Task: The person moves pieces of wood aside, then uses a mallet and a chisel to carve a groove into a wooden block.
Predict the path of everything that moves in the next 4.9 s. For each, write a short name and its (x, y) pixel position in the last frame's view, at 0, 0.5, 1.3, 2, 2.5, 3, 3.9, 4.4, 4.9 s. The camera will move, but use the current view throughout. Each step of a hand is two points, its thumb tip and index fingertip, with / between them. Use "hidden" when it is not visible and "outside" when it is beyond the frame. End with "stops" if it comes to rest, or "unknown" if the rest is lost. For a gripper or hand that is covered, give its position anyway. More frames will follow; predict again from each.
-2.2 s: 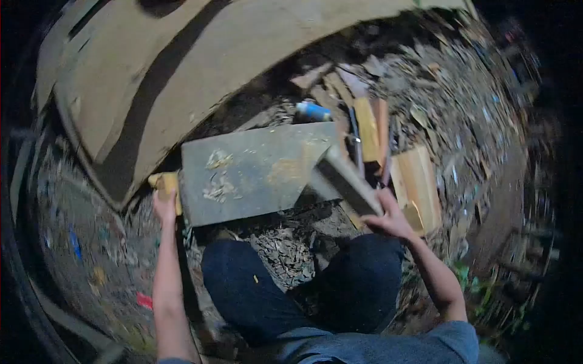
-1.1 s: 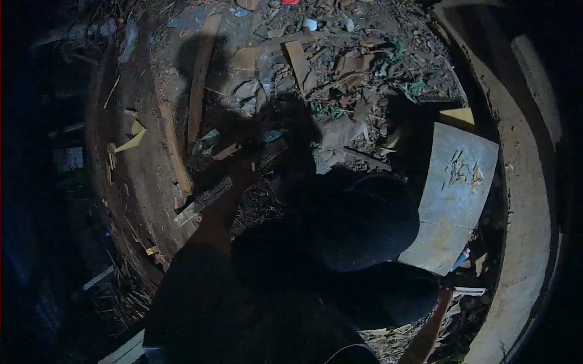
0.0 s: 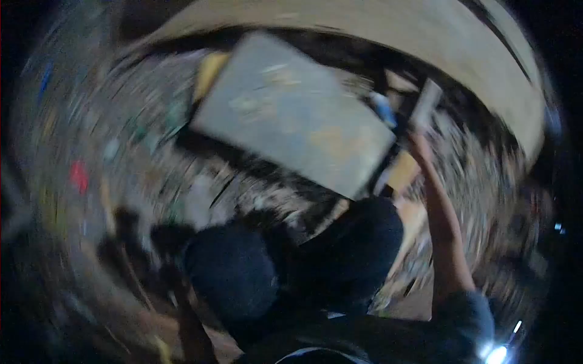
pale slotted wooden block: (424, 107) (415, 121) stops
rough reddish wood scrap: (132, 224) (128, 205) (175, 206) (305, 203) stops
wide light wooden board: (408, 227) (408, 227) (420, 273) (263, 344) (288, 339) (276, 319) (248, 266) stops
left hand: (199, 247)/(186, 236) (140, 220)/(127, 211) (329, 106)/(344, 92) (325, 107)/(341, 95) (327, 106)/(342, 94) (327, 107)/(340, 92) (302, 116)/(303, 92) (295, 121)/(296, 103) (310, 132)/(316, 114)
right hand: (408, 133)/(411, 134) (421, 140)/(421, 133) (402, 273)/(416, 275) (264, 304)/(262, 304) (302, 303)/(299, 300) (362, 251)/(356, 248) (368, 267)/(367, 261) (358, 275)/(358, 269) (358, 270)/(358, 264)

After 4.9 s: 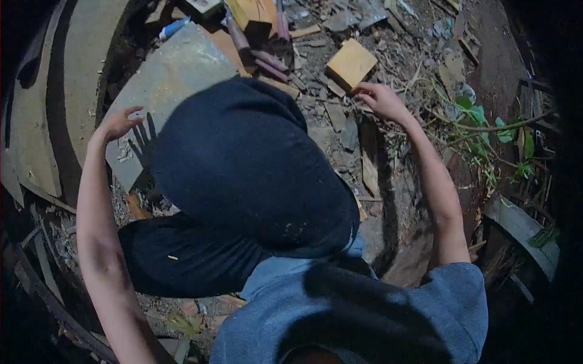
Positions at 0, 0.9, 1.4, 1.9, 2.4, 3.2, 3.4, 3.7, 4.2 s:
pale slotted wooden block: (204, 5) (204, 5) (204, 5) (204, 5) (204, 5) (204, 5) (204, 5) outside (175, 2)
flat metal tool with reddish handle: (281, 18) (281, 18) (285, 14) outside stops
yellow wooden plane body: (248, 13) (248, 13) (248, 13) (243, 6) (288, 17) (285, 21) stops
long orange-brown wooden bar: (269, 15) (269, 15) (269, 15) outside (305, 9) (307, 15) stops
wooden-handled chisel: (236, 33) (236, 33) (236, 33) (236, 33) (236, 33) (170, 66) (139, 106) (124, 120) (84, 159)
left hand: (141, 119)/(140, 107) (133, 122)/(128, 111) (132, 117)/(122, 107) (129, 117)/(120, 107) (129, 117)/(119, 107) (171, 80)/(156, 63) (151, 89)/(153, 83) (124, 95)/(129, 94) (63, 148)/(74, 152)
right hand: (359, 96)/(355, 92) (347, 60)/(331, 48) (280, 34)/(289, 21) (241, 20)/outside (292, 37)/(300, 10) (171, 84)/(154, 83) (151, 75)/(134, 69) (204, 2)/outside (205, 19)/outside

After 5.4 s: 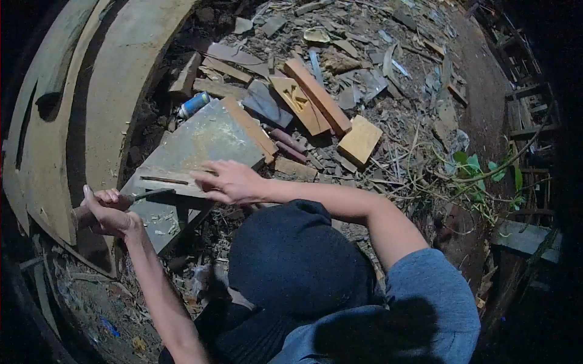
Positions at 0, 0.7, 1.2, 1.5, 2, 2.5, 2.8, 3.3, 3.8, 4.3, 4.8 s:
long orange-brown wooden bar: (317, 96) (313, 91) (300, 98) (271, 140) (259, 145) stops
wooden-handled chisel: (117, 203) (124, 197) (123, 201) (126, 202) (127, 209) (128, 213) (125, 210) (116, 227) (112, 211) (117, 188) (126, 163)
dark wooden block mallet: (267, 105) (267, 105) (267, 105) (267, 105) (266, 105) (295, 141) (295, 143) (260, 156) (202, 188) (204, 185) (176, 129)
left hand: (83, 188)/(99, 201) (99, 180)/(106, 192) (100, 182)/(108, 193) (104, 183)/(110, 192) (107, 191)/(113, 199) (107, 197)/(113, 205) (107, 198)/(114, 205) (92, 220)/(97, 227) (96, 196)/(103, 205) (104, 161)/(111, 176) (116, 147)/(119, 154)
right hand: (211, 194)/(193, 177) (327, 117)/(334, 99) (320, 131)/(325, 110) (294, 147)/(294, 131) (274, 118)/(273, 102) (297, 136)/(304, 132) (301, 140)/(307, 121) (282, 141)/(270, 151) (228, 198)/(214, 169) (232, 195)/(214, 166) (190, 154)/(200, 131)

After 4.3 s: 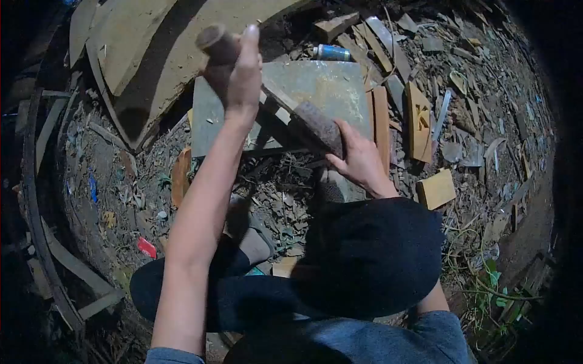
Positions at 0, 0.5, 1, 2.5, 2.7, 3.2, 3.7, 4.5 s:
wooden-handled chisel: (234, 66) (258, 51) (247, 69) (220, 45) (234, 43) (229, 57) (223, 69) (189, 69)
dark wooden block mallet: (319, 129) (353, 65) (187, 30) (317, 115) (317, 115) outside (144, 34) (315, 112)
left hand: (255, 28)/(250, 48) (278, 28)/(271, 37) (274, 58)/(264, 49) (229, 11)/(232, 32) (248, 10)/(242, 31) (244, 32)/(234, 37) (236, 54)/(226, 50) (175, 30)/(181, 49)
right hand: (331, 157)/(336, 120) (349, 97)/(357, 84) (249, 80)/(265, 16) (327, 144)/(339, 112) (326, 143)/(340, 112) (248, 12)/outside (216, 66)/(204, 0) (322, 134)/(340, 104)

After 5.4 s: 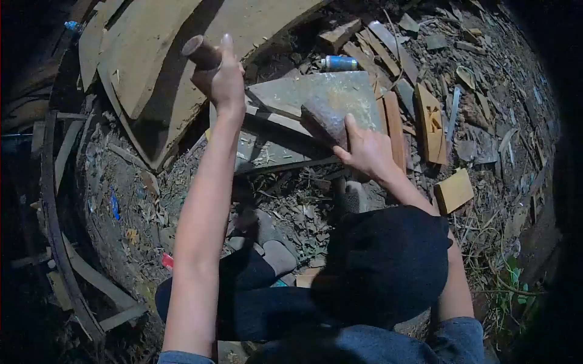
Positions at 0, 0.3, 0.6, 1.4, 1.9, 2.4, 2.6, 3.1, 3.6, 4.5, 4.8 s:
wooden-handled chisel: (219, 69) (226, 66) (234, 68) (227, 91) (222, 107) (209, 71) (217, 70) (230, 70) (239, 91) (235, 94) (215, 136)
dark wooden block mallet: (326, 125) (326, 125) (332, 107) (121, 89) (331, 126) (333, 133) (332, 133) (333, 131) (189, 76) (253, 49) (332, 139)
left hand: (228, 38)/(225, 51) (234, 39)/(235, 58) (245, 40)/(241, 55) (248, 82)/(234, 76) (228, 80)/(225, 95) (205, 36)/(201, 55) (223, 38)/(216, 55) (241, 40)/(241, 56) (253, 59)/(236, 54) (251, 70)/(246, 75) (217, 106)/(222, 119)
right hand: (338, 149)/(351, 119) (338, 150)/(351, 119) (337, 128)/(350, 103) (177, 127)/(175, 57) (342, 151)/(352, 120) (348, 157)/(358, 126) (348, 159)/(357, 125) (347, 157)/(358, 127) (227, 94)/(228, 46) (289, 83)/(295, 28) (350, 161)/(359, 126)

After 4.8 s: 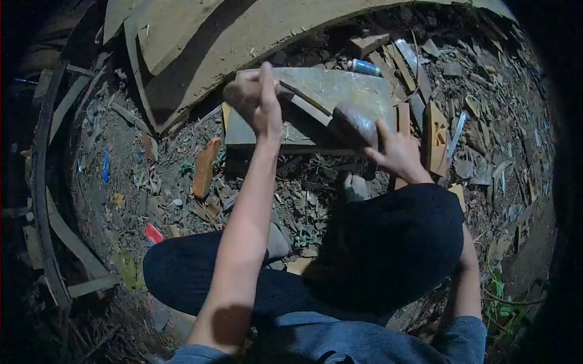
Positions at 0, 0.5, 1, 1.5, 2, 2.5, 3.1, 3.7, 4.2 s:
wooden-handled chisel: (255, 94) (257, 46) (282, 47) (287, 53) (281, 63) (275, 74) (280, 82) (265, 47) (301, 48)
dark wooden block mallet: (354, 128) (357, 129) (357, 129) (371, 98) outside (343, 57) (356, 131) stops
left hand: (267, 67)/(266, 80) (251, 10)/(249, 27) (294, 21)/(287, 32) (306, 28)/(301, 44) (300, 32)/(291, 38) (289, 57)/(283, 61) (279, 52)/(274, 65) (259, 9)/(259, 31) (319, 25)/(313, 40)
right hand: (367, 150)/(379, 122) (365, 157)/(379, 129) (366, 157)/(379, 129) (370, 120)/(382, 98) (324, 60)/(342, 19) (353, 99)/(370, 64) (360, 158)/(375, 135) (360, 154)/(377, 127) (361, 156)/(377, 134)

